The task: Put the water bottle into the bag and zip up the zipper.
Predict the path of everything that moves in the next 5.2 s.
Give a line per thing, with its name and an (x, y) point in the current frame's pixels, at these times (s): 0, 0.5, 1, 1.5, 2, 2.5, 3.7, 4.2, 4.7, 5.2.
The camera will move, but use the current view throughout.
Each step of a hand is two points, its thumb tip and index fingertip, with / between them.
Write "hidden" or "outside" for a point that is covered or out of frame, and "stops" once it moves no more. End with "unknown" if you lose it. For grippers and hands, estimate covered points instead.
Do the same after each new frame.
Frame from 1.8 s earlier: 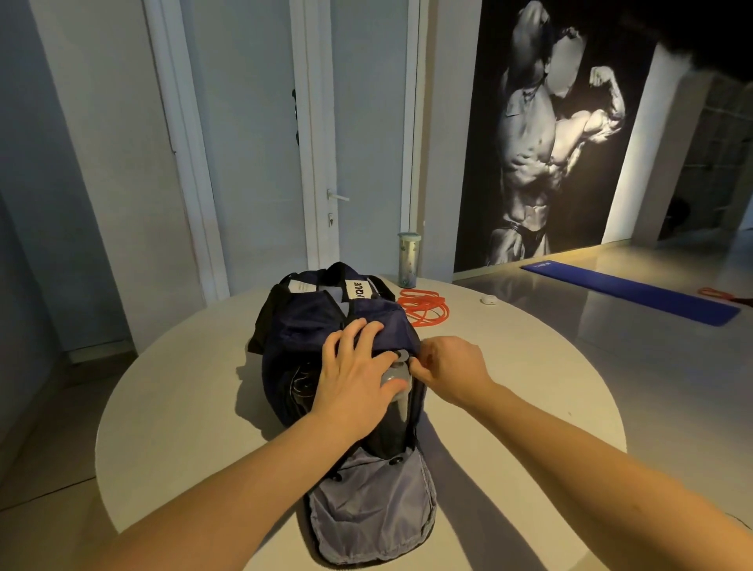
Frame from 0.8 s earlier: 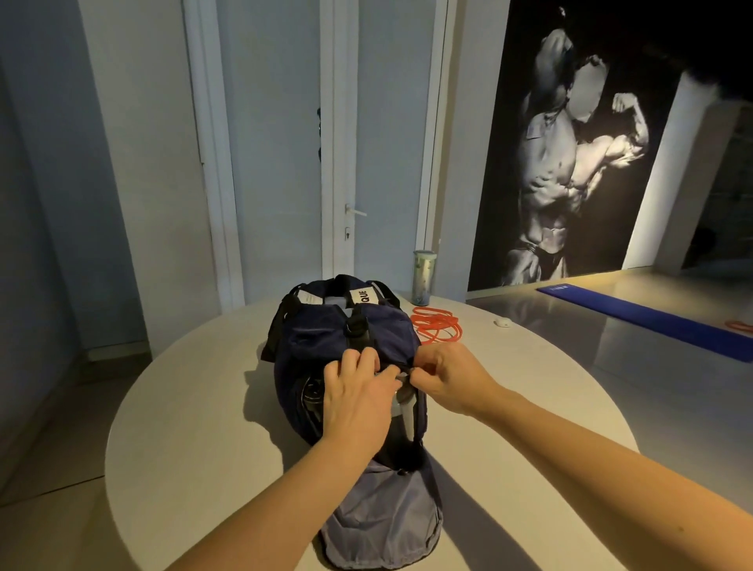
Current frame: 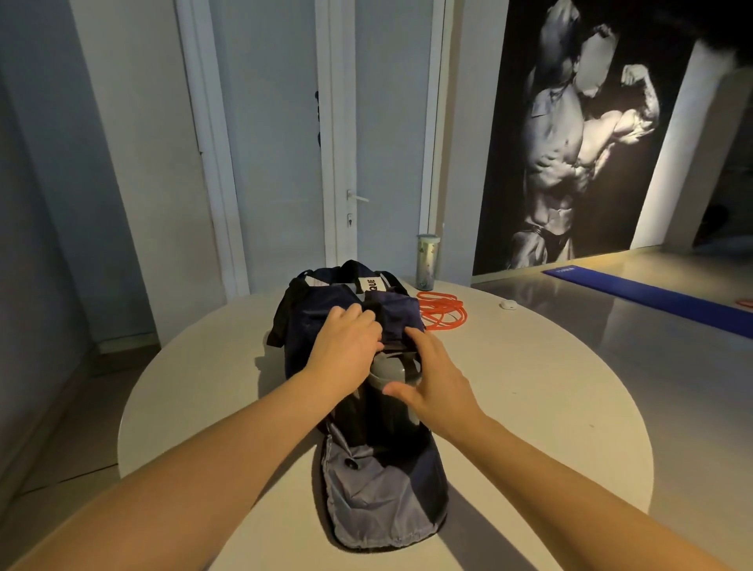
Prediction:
navy duffel bag: (355, 347) (359, 346) (355, 350) (361, 349) (355, 347) (333, 344) (343, 350) (333, 364) stops
dark shaker bottle with gray lid: (393, 394) (400, 401) (394, 400) (396, 400) (392, 402) (383, 401) (366, 413) (316, 426) (323, 401) hidden
glossy black bottle: (351, 414) (360, 424) (354, 402) (355, 412) (349, 403) (338, 397) (321, 392) (277, 390) hidden hidden
left hand: (386, 334)/(381, 328) (386, 382)/(379, 351) (368, 383)/(345, 354) (350, 368)/(357, 359) (349, 390)/(317, 364) (346, 367)/(309, 360) (329, 387)/(299, 350) (291, 394)/(254, 348) (349, 388)/(326, 402) (355, 378)/(346, 394)
right hand: (380, 385)/(408, 328) (392, 388)/(418, 341) (391, 391)/(416, 340) (390, 383)/(421, 348) (395, 370)/(403, 343) (351, 327)/(355, 331) (385, 411)/(403, 422) (357, 460)/(354, 458) (393, 297)/(404, 317) (397, 323)/(394, 329)

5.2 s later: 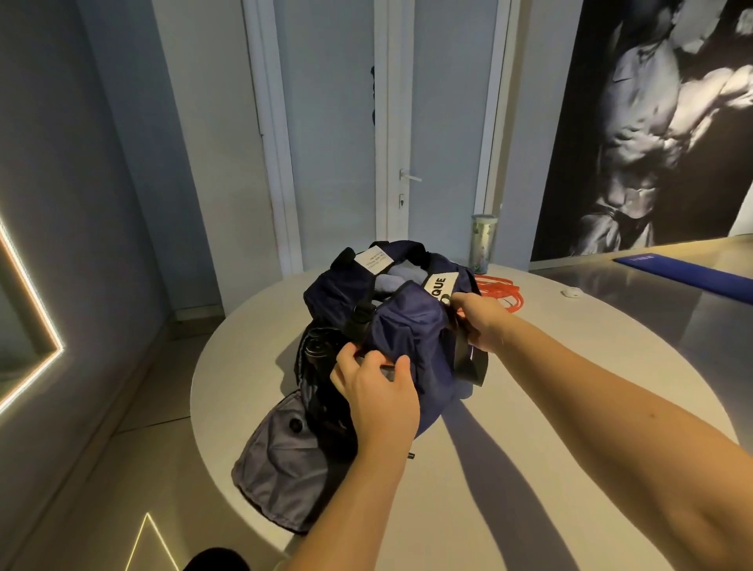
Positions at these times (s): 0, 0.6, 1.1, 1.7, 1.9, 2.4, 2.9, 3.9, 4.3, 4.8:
navy duffel bag: (386, 341) (384, 357) (387, 352) (385, 354) (385, 355) (414, 355) (426, 359) (427, 348) (425, 345) (420, 344)
left hand: (403, 355)/(393, 370) (312, 353)/(304, 337) (297, 326)/(293, 315) (290, 316)/(290, 317) (286, 307)/(278, 301) (520, 280)/(509, 277) (501, 310)/(496, 306) (518, 298)/(503, 288) (519, 274)/(506, 274) (499, 274)/(498, 280)
right hand: (448, 304)/(444, 309) (442, 364)/(444, 372) (495, 267)/(498, 275) (529, 312)/(529, 308) (506, 365)/(505, 342) (537, 312)/(527, 297) (517, 314)/(516, 290) (521, 284)/(522, 292) (509, 301)/(507, 296) (518, 295)/(519, 298)

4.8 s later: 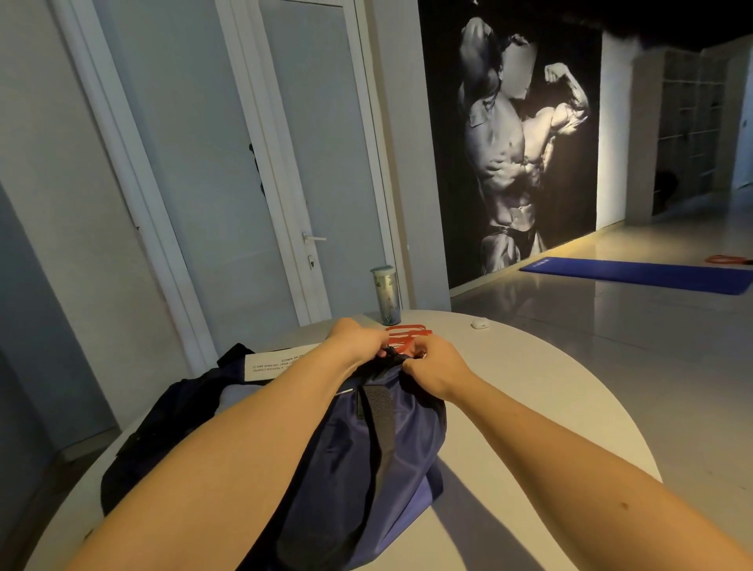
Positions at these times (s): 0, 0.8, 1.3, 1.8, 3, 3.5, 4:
navy duffel bag: (312, 453) (328, 443) (319, 455) (291, 469) (258, 473) (251, 483) (281, 465)
left hand: (382, 345)/(383, 352) (361, 340)/(351, 346) (315, 343)/(304, 353) (273, 356)/(266, 371) (192, 356)/(169, 375) (101, 384)/(126, 406) outside
right hand: (407, 363)/(410, 365) (424, 368)/(427, 374) (385, 355)/(382, 355) (319, 370)/(315, 365) (261, 364)/(263, 366) (228, 371)/(231, 344) (69, 555)/(106, 482)

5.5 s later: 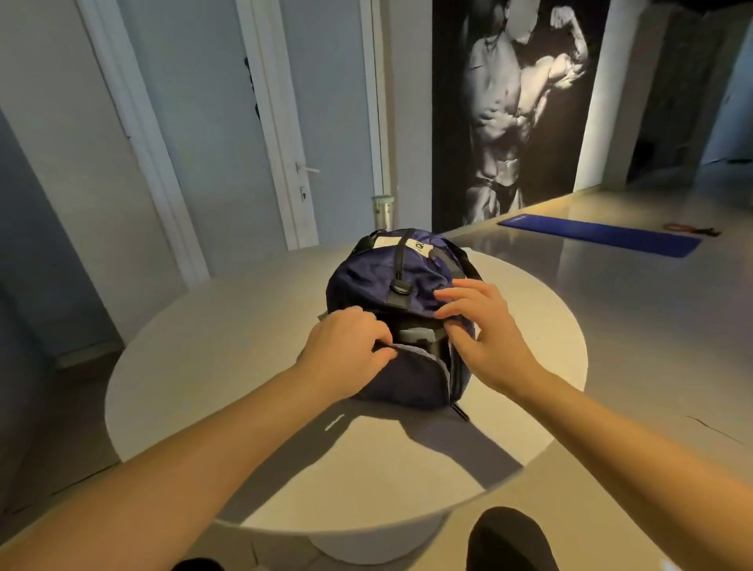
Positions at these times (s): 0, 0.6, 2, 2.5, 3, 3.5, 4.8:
left hand: (397, 343)/(392, 338) (398, 309)/(391, 311) (391, 312)/(386, 312) (450, 355)/(442, 336) (450, 339)/(439, 341) (418, 312)/(409, 322) (346, 314)/(344, 328)
right hand: (447, 323)/(435, 315) (450, 399)/(461, 391) (463, 343)/(462, 328) (470, 358)/(453, 339) (445, 357)/(447, 360) (450, 344)/(451, 341) (399, 315)/(394, 310)

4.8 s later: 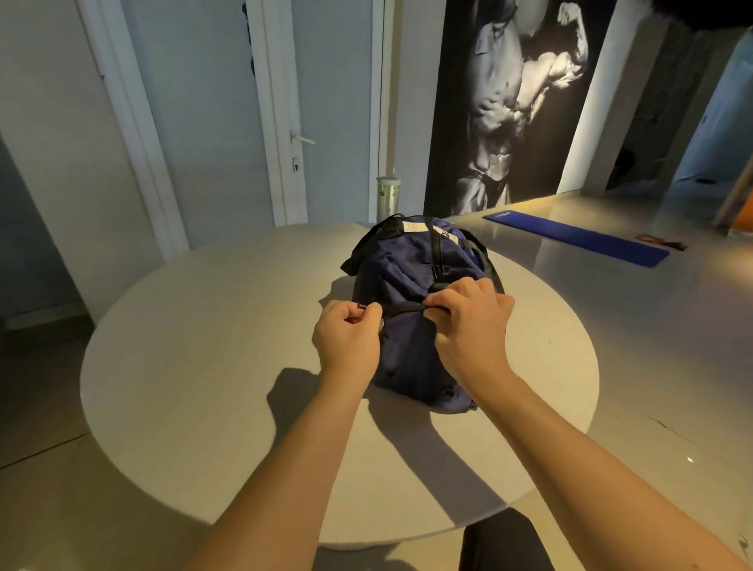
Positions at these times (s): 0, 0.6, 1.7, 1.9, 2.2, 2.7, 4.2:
navy duffel bag: (424, 308) (422, 311) (439, 309) stops
left hand: (372, 305)/(370, 321) (385, 336)/(369, 327) (387, 337)/(379, 344) (388, 339)/(377, 330) (388, 319)/(384, 308) (393, 313)/(388, 309) (370, 365)/(368, 381)
right hand: (430, 311)/(424, 305) (406, 315)/(403, 306) (392, 315)/(411, 290) (395, 316)/(412, 295) (413, 310)/(413, 296) (405, 312)/(413, 296) (427, 288)/(426, 288)

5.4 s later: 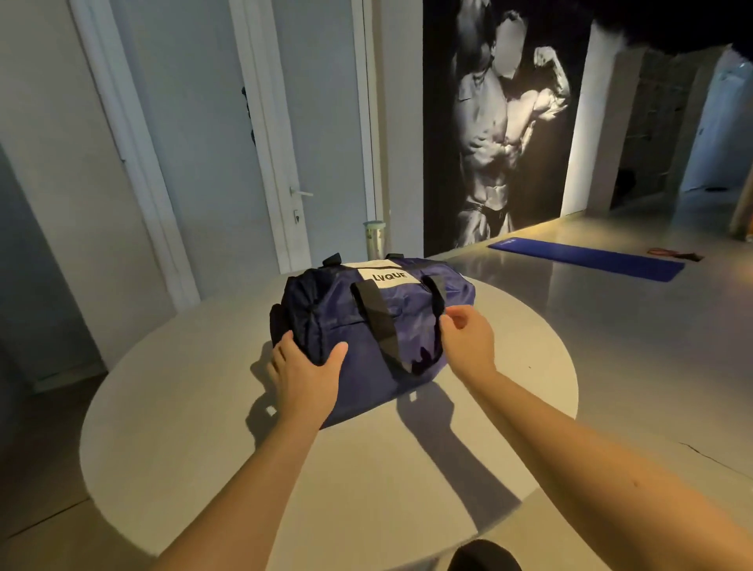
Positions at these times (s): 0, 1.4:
left hand: (340, 344)/(291, 332) (310, 349)/(280, 345)
right hand: (446, 319)/(443, 315) (421, 320)/(446, 316)

